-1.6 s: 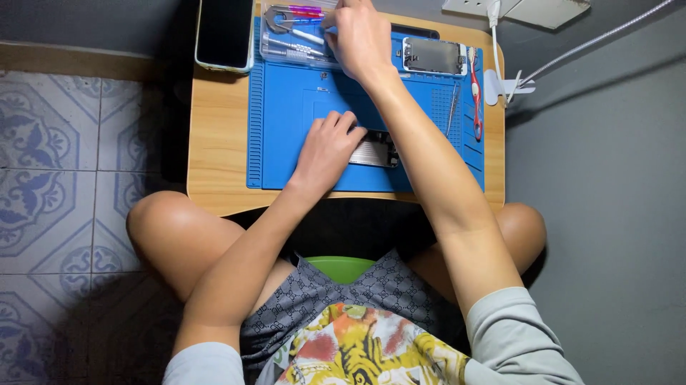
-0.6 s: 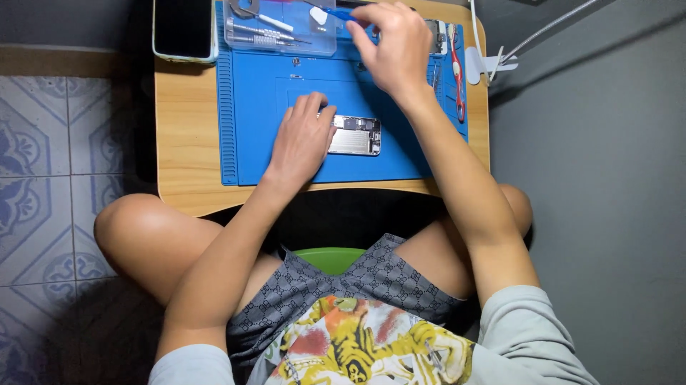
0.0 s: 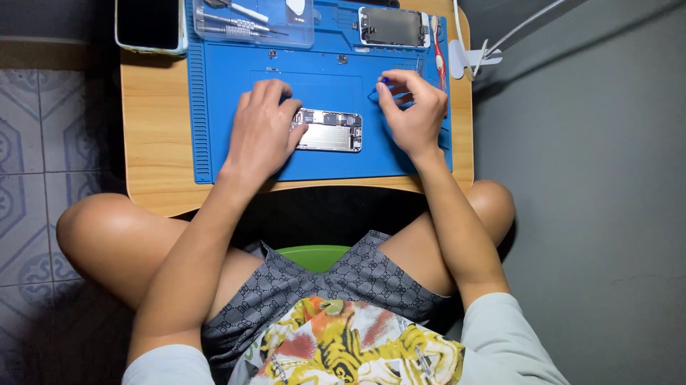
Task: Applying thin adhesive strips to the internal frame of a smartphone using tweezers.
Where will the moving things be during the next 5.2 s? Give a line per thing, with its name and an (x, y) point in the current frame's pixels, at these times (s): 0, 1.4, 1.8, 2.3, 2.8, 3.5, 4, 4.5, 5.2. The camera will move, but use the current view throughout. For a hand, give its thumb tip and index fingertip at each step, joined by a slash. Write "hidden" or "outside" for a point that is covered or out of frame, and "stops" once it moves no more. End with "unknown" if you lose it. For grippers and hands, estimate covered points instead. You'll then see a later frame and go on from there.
small blue screwdriver: (384, 81) (365, 110) (381, 80) (386, 87) (373, 90) (326, 88) stops
right hand: (381, 83)/(381, 78) (350, 110)/(351, 112) (385, 84)/(369, 74) (376, 84)/(385, 76) (368, 94)/(370, 77) (317, 98)/(332, 74) (317, 99)/(328, 77) stops

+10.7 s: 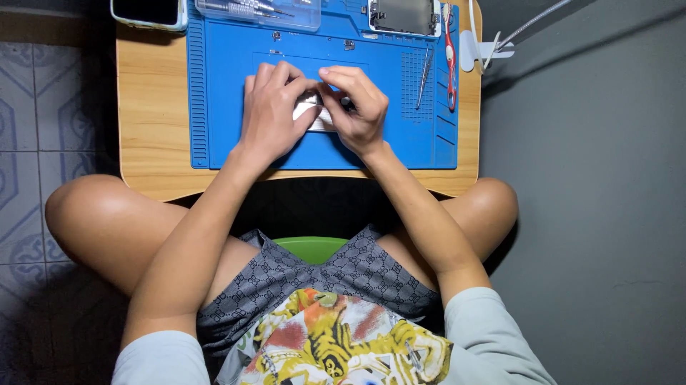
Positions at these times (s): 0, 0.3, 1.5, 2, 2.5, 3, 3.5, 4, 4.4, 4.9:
right hand: (323, 85)/(321, 75) (327, 87)/(321, 74) (316, 84)/(318, 70) (326, 80)/(320, 69) (330, 83)/(319, 66) (331, 80)/(328, 61) (323, 84)/(325, 67) (323, 85)/(318, 72) (324, 84)/(321, 69) (328, 79)/(327, 59)

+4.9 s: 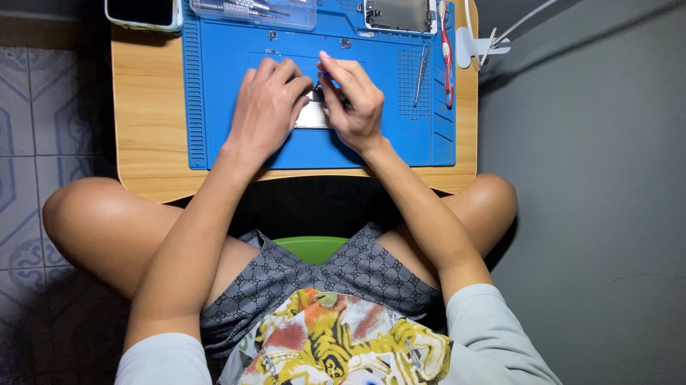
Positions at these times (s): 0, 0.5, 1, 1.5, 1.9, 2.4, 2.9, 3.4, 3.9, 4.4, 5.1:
small blue screwdriver: (320, 77) (321, 78) (327, 73) (355, 69) (351, 75) (350, 77) (346, 58) outside outside stops
left hand: (307, 94)/(308, 83) (305, 95)/(304, 83) (308, 100)/(307, 78) (319, 99)/(318, 86) (323, 98)/(321, 93) (321, 91)/(321, 93) (318, 89)/(318, 92) (310, 81)/(313, 83) (254, 36)/(261, 34) (266, 40)/(270, 39) (224, 22)/(232, 23)
right hand: (324, 77)/(323, 56) (316, 81)/(318, 61) (324, 77)/(325, 55) (356, 67)/(366, 46) (354, 71)/(362, 55) (353, 71)/(362, 56) (356, 48)/(359, 49) outside outside (163, 309)/(176, 288) outside

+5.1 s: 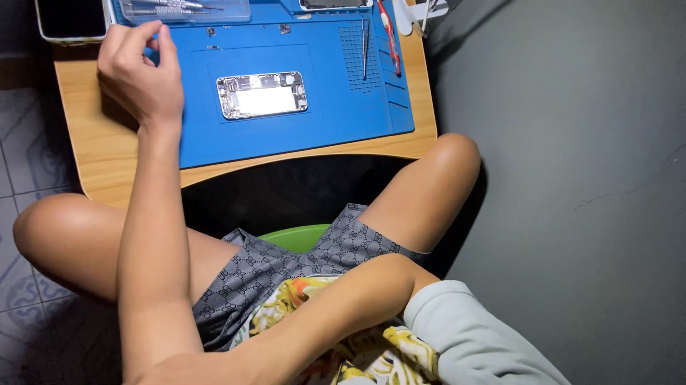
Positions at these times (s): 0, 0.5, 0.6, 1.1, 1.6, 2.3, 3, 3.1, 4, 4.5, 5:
metal tweezers: (364, 48) (364, 48) (364, 48) (364, 48) (364, 48) (364, 48) hidden hidden (353, 52) (358, 57) (362, 64)
left hand: (155, 29)/(163, 28) (177, 26)/(180, 29) (178, 26)/(180, 29) (174, 27)/(179, 31) (191, 29)/(195, 33) (228, 59)/(231, 69) (271, 85)/(270, 93) (273, 86)/(273, 94) (273, 90)/(271, 89) (280, 100)/(280, 101) (284, 103)/(283, 105)
right hand: outside outside outside outside/(112, 380) outside (235, 171)/(237, 174) (357, 42)/(359, 25) (359, 44)/(357, 34) (361, 52)/(355, 43) (336, 50)/(336, 56) (344, 62)/(351, 69)

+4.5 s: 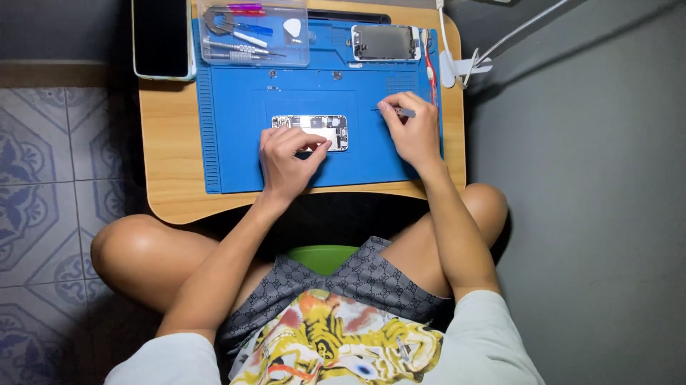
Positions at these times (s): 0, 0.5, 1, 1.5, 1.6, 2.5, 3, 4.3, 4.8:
metal tweezers: (401, 111) (404, 118) (404, 112) (376, 130) (375, 131) (383, 116) (355, 129) stops
left hand: (325, 141)/(326, 143) (330, 148)/(329, 152) (331, 145)/(334, 147) (331, 144)/(331, 143) (330, 145)/(330, 144) (315, 134)/(314, 128) stops
right hand: (382, 101)/(381, 107) (388, 112)/(393, 119) (379, 114)/(388, 126) (357, 136)/(352, 140) (355, 136)/(351, 140) (362, 112)/(356, 122) (337, 127)/(336, 128) stops

